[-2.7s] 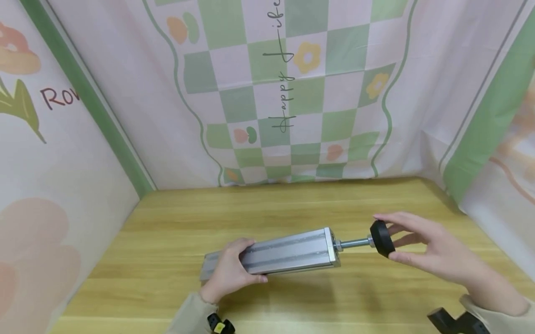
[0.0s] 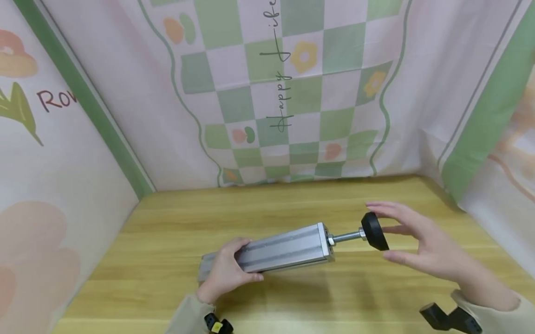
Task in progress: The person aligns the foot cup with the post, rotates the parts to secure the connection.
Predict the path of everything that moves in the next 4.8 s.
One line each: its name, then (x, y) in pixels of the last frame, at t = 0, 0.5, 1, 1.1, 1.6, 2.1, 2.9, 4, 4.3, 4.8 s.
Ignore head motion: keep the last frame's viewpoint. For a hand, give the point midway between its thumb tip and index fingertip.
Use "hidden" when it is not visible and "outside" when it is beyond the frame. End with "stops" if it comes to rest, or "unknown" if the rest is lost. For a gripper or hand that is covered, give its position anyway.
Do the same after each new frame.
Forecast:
right hand: (383, 229) (383, 228) (384, 235) (383, 237) (381, 219) (384, 234) (383, 235) (381, 238) (375, 221) (376, 217)

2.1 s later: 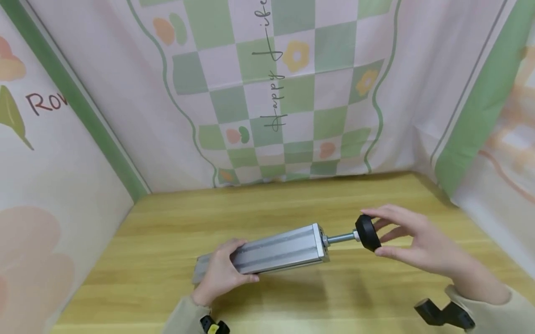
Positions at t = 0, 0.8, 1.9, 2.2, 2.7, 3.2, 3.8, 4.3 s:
black foot cup with threaded stem: (364, 234) (361, 228) (363, 234) (359, 227) (362, 232) (362, 232) (359, 224) (358, 224)
right hand: (377, 232) (376, 232) (374, 235) (368, 219) (370, 215) (375, 234) (367, 213) (369, 216)

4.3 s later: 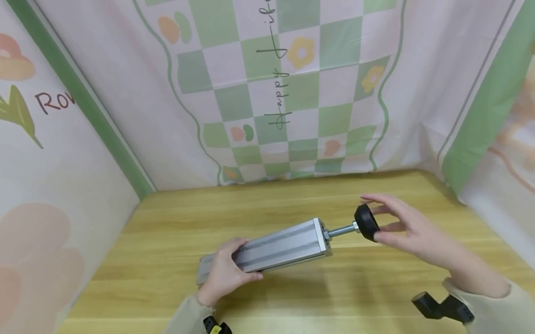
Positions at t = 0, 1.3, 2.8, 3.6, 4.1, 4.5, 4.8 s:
black foot cup with threaded stem: (364, 224) (368, 229) (369, 230) (368, 229) (371, 232) (370, 231) (367, 229)
right hand: (375, 216) (376, 216) (372, 213) (376, 222) (379, 216) (380, 233) (379, 231)

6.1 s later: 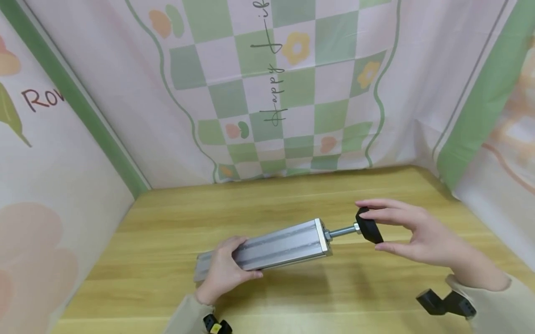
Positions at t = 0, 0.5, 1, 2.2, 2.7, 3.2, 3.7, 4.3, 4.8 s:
right hand: (378, 232) (377, 229) (367, 208) (377, 233) (371, 214) (375, 214) (377, 230) (372, 218) (376, 219)

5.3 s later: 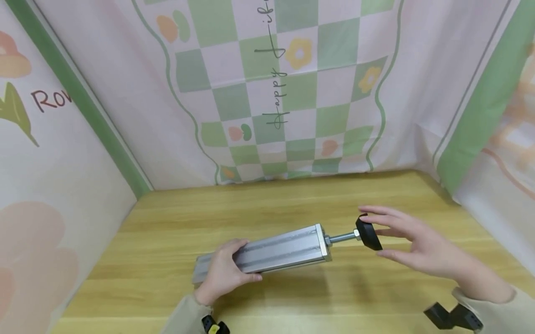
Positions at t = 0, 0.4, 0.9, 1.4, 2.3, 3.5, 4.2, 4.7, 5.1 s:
black foot cup with threaded stem: (365, 233) (360, 226) (357, 222) (361, 226) (366, 234) (362, 227) (361, 225) (365, 230) (366, 234)
right hand: (379, 236) (372, 226) (365, 216) (365, 212) (377, 237) (368, 216) (368, 225) (369, 217) (378, 234)

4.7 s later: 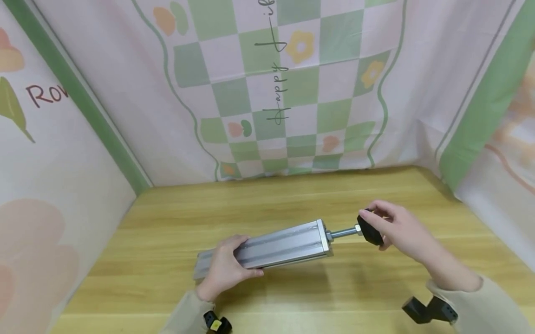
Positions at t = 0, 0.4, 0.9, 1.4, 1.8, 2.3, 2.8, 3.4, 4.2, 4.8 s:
right hand: (371, 214) (380, 231) (374, 228) (374, 217) (380, 233) (373, 227) (370, 218) (381, 234) (381, 223) (380, 231)

